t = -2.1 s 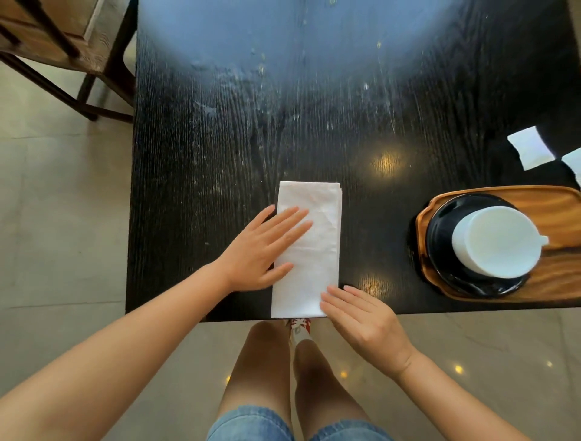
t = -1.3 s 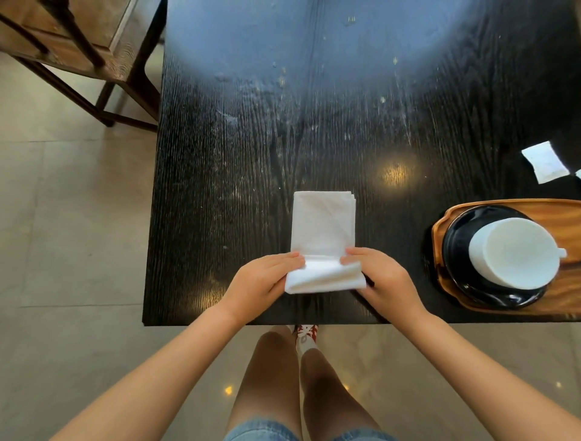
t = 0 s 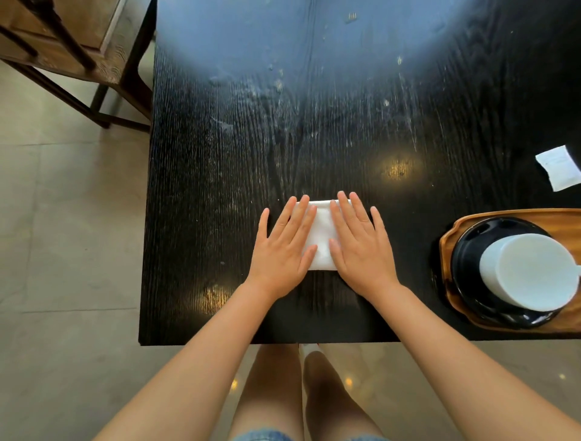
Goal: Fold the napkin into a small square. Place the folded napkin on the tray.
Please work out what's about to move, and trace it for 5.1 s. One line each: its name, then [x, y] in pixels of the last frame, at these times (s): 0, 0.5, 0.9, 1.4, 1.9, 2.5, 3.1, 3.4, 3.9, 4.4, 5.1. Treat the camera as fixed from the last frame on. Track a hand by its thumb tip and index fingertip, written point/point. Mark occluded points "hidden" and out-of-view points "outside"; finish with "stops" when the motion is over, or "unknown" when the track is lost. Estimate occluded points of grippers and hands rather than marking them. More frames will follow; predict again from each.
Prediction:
white cloth napkin: [322, 235] [324, 255] [327, 278] [335, 284] [331, 288] [339, 313] [369, 411] [458, 424] outside outside outside
left hand: [308, 242]/[306, 204] [314, 265]/[306, 224] [310, 255]/[307, 254] [304, 266]/[305, 266] [304, 289]/[308, 286] [297, 323]/[307, 317] [314, 432]/[332, 420] outside/[440, 439] outside outside outside
right hand: [337, 236]/[338, 201] [332, 258]/[336, 221] [334, 275]/[325, 239] [368, 296]/[383, 287] [368, 286]/[367, 281] [387, 319]/[389, 313] outside outside outside outside outside

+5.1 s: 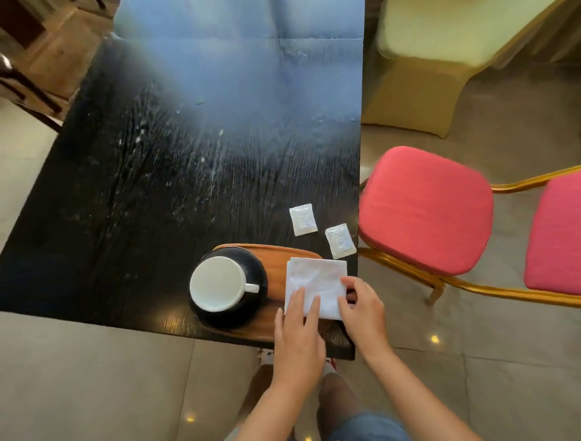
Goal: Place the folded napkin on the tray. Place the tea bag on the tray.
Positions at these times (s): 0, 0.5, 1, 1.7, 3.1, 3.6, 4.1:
white cloth napkin: [316, 287] [300, 282] stops
small tea bag packet: [303, 219] [303, 219] [303, 219] [304, 219] [315, 248] [304, 256] [284, 297]
small tea bag packet: [340, 241] [340, 241] [340, 241] [339, 239] [321, 254] [310, 260] [285, 304]
left hand: [318, 347]/[319, 303] [314, 336]/[294, 301] [313, 334]/[306, 294] [304, 214]/[298, 192] [303, 242]/[308, 236] [286, 261]/[291, 262] [259, 299]/[265, 300]
right hand: [343, 296]/[341, 279] [326, 301]/[327, 273] [323, 301]/[324, 271] [336, 241]/[351, 229] [330, 254]/[327, 245] [326, 270]/[324, 264] [305, 302]/[302, 296]

